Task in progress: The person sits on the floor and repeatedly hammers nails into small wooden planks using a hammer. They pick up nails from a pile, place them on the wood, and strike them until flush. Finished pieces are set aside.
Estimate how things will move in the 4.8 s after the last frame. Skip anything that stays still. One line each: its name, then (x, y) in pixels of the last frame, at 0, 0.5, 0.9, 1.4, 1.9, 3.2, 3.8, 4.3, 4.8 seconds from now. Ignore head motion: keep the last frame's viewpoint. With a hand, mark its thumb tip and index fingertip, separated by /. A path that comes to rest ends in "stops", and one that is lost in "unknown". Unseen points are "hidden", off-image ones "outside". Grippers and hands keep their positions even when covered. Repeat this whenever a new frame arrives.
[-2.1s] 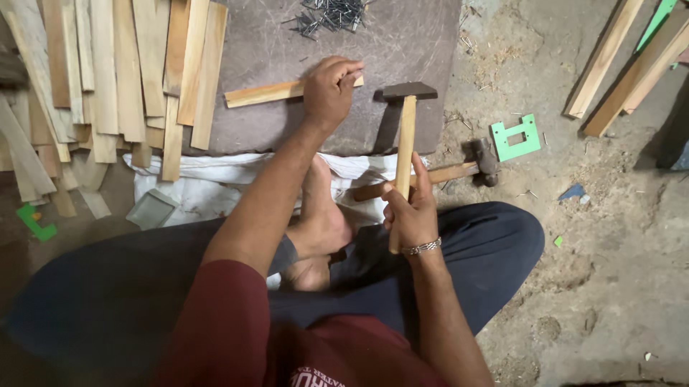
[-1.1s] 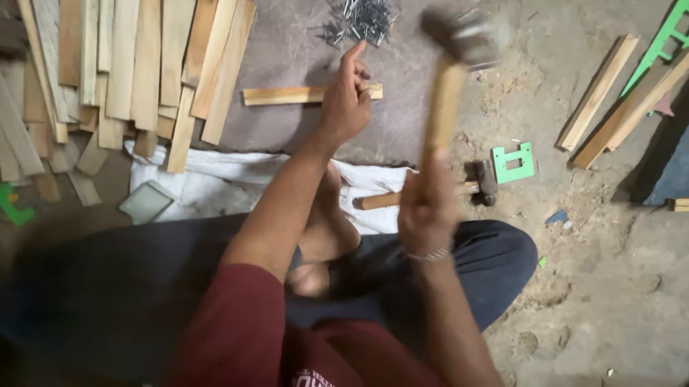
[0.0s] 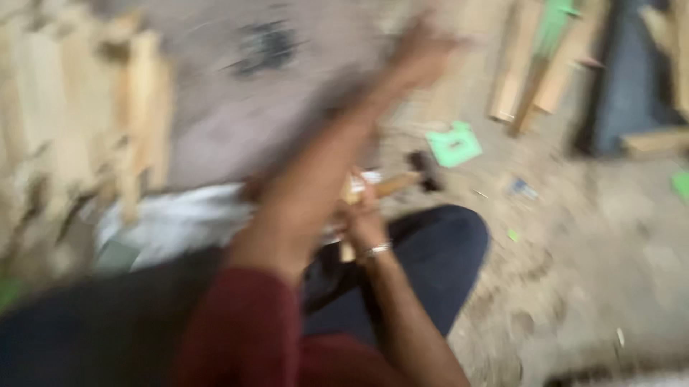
hammer with light wooden handle: (351, 193) (350, 166) (351, 167) (362, 162) (359, 172) (353, 153) (356, 156) (349, 143) (340, 129)
pale wooden plank: (380, 89) (517, 59) stops
greyish pale wooden plank: (160, 124) (157, 107) (172, 108) (262, 111) (267, 115) (248, 115) (251, 119) (251, 123) (255, 124)
left hand: (453, 50)/(444, 29) (182, 132)/(150, 122) (169, 121)/(173, 123) (246, 129)/(241, 118) (256, 59)/(252, 59) (298, 97)/(297, 88) (306, 95)/(305, 90) (309, 101)/(302, 85) (315, 108)/(295, 73)
right hand: (341, 198)/(355, 168) (339, 199)/(360, 165) (340, 200)/(362, 166) (348, 193)/(370, 162) (343, 202)/(368, 168) (337, 189)/(364, 155) (340, 189)/(367, 157) (338, 192)/(357, 155) (337, 188)/(346, 152)

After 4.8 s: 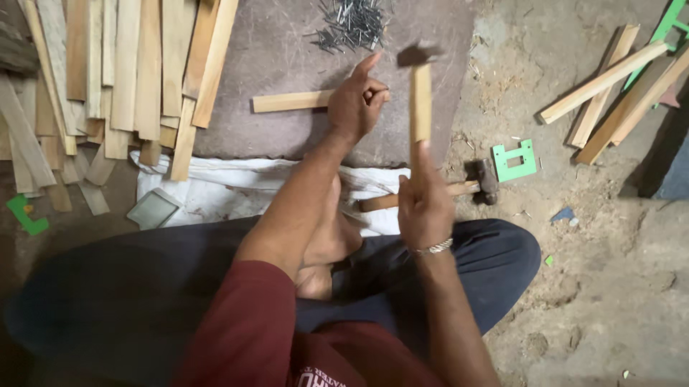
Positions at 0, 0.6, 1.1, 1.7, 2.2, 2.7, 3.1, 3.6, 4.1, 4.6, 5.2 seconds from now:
hammer with light wooden handle: (421, 118) (406, 132) (430, 155) (437, 150) (429, 146) (428, 139) (413, 144) (418, 149) (419, 148) (418, 145) (427, 112)
greyish pale wooden plank: (319, 99) (322, 100) (318, 108) (307, 80) (312, 88) (329, 84) (329, 84) (329, 84) (329, 86) (335, 84) (327, 78)
left hand: (383, 93)/(375, 53) (376, 93)/(370, 49) (382, 102)/(383, 92) (273, 39)/(238, 33) (334, 104)/(333, 82) (329, 28)/(326, 21) (331, 21)/(330, 22) (323, 3)/(320, 13) (380, 78)/(380, 74) (385, 73)/(387, 68) (384, 82)/(384, 52)
right hand: (402, 179)/(424, 143) (403, 181)/(414, 145) (408, 190)/(433, 163) (415, 175)/(445, 148) (406, 175)/(439, 145) (405, 176)/(437, 145) (394, 178)/(421, 144) (396, 183)/(424, 150) (398, 182)/(428, 147) (396, 181)/(427, 147) (405, 173)/(431, 139)

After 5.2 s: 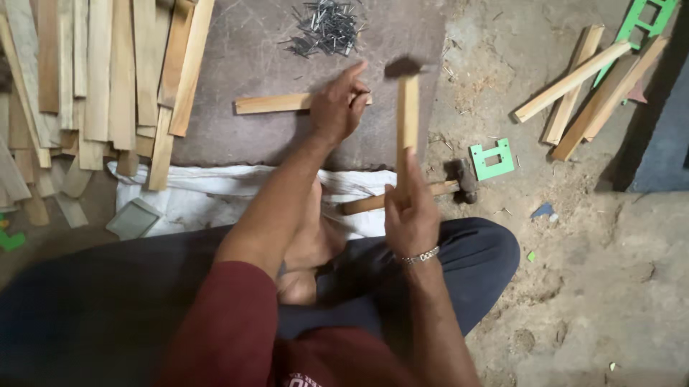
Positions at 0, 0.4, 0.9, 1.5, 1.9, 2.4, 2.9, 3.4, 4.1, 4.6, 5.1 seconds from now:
hammer with light wooden handle: (408, 129) (410, 121) (401, 140) (405, 169) (386, 194) (399, 174) (403, 175) (409, 167) (408, 151) (394, 160) (399, 164)
greyish pale wooden plank: (303, 101) (301, 99) (305, 98) (353, 61) (650, 89) stops
yellow-orange wooden plank: (191, 65) (191, 65) (191, 65) (191, 65) (191, 65) (183, 59) (204, 76) (306, 108) (305, 109) (305, 109) (301, 114)
left hand: (366, 96)/(363, 66) (361, 96)/(353, 51) (356, 94)/(353, 51) (351, 79)/(350, 69) (507, 100)/(505, 79) (186, 84)/(177, 72) (202, 93)/(208, 91) (284, 113)/(297, 97) (308, 41)/(308, 41) (318, 52)/(316, 49) (345, 98)/(348, 93)
right hand: (389, 190)/(413, 157) (394, 182)/(414, 145) (380, 188)/(402, 156) (387, 199)/(411, 172) (375, 206)/(400, 175) (382, 198)/(412, 168) (385, 200)/(413, 169) (389, 194)/(421, 166) (381, 190)/(410, 158) (375, 195)/(402, 161) (380, 193)/(407, 162)

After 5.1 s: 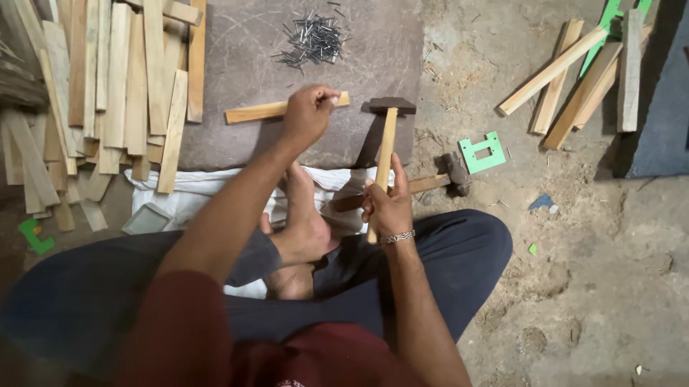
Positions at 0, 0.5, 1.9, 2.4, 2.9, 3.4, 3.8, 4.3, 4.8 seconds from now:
hammer with light wooden handle: (384, 156) (386, 153) (361, 130) (396, 156) (393, 156) (392, 152) (392, 150) (392, 150) (375, 146)
yellow-orange wooden plank: (286, 108) (283, 100) (270, 102) (270, 108) (291, 90) stops
left hand: (333, 101)/(337, 97) (340, 91)/(341, 85) (339, 104)/(328, 61) (346, 98)/(343, 86) (266, 73)/(247, 65) (296, 103)/(291, 86) (291, 57)/(292, 53) (295, 64)/(294, 62) (290, 50)/(291, 50)
right hand: (368, 183)/(393, 155) (376, 178)/(394, 153) (363, 169)/(371, 139) (378, 187)/(397, 159) (377, 180)/(403, 153) (375, 178)/(401, 150) (373, 179)/(400, 149) (374, 181)/(395, 153) (363, 177)/(382, 144)

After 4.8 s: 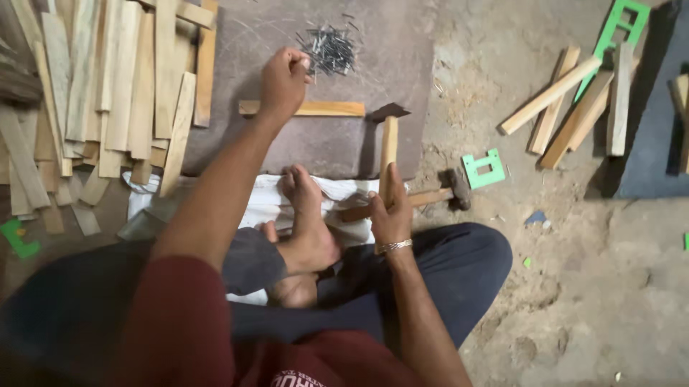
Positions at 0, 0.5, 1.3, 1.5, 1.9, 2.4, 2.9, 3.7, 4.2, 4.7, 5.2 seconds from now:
hammer with light wooden handle: (388, 161) (401, 168) (401, 170) (402, 168) (400, 129) (434, 129) (400, 177) (406, 158) (411, 178) (409, 179) (399, 176)
yellow-orange wooden plank: (303, 109) (310, 110) (316, 107) (315, 106) (302, 106) (304, 106) (308, 107) (328, 122) (328, 125) (443, 117) (563, 108)
left hand: (307, 61)/(307, 61) (358, 107)/(360, 102) (360, 108)/(362, 100) (362, 110)/(364, 102) (363, 113)/(352, 76) (356, 113)/(345, 70) (360, 111)/(356, 78) (337, 132)/(340, 120) (333, 135)/(335, 115) (514, 80)/(526, 74) (225, 94)/(210, 80)
right hand: (374, 190)/(395, 160) (383, 195)/(408, 170) (382, 195)/(409, 170) (382, 197)/(408, 170) (384, 185)/(402, 157) (399, 181)/(422, 157) (388, 201)/(409, 181) (385, 190)/(412, 162) (397, 195)/(419, 172) (394, 192)/(417, 172) (387, 191)/(409, 171)

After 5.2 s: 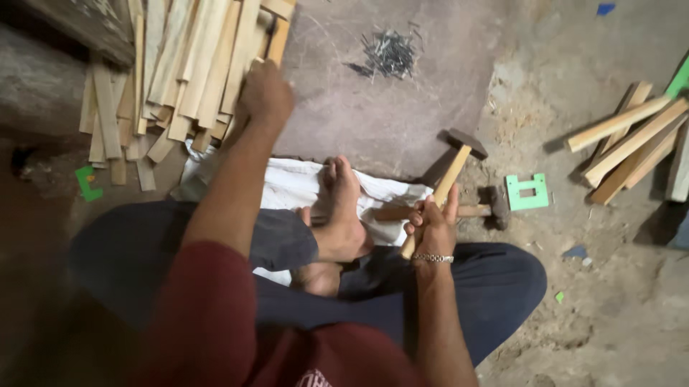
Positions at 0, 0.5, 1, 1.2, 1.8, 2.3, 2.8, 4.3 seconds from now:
hammer with light wooden handle: (444, 187) (442, 187) (443, 185) (443, 185) (430, 172) (440, 178) (445, 181) (447, 167)
orange-brown wooden plank: (273, 54) (300, 79) (367, 117) (367, 117) (367, 117) (367, 117) (374, 113) (363, 120)
left hand: (289, 87)/(279, 72) (284, 101)/(297, 101) (335, 125)/(349, 109) (345, 98)/(345, 90) (357, 68)/(356, 68) (402, 111)/(404, 95) (415, 115)/(416, 109) (407, 128)/(412, 91)
right hand: (430, 200)/(455, 184) (429, 202)/(455, 185) (430, 199)/(455, 183) (428, 199)/(454, 182) (411, 195)/(444, 172) (420, 201)/(449, 180) (426, 202)/(452, 181) (423, 207)/(447, 183)

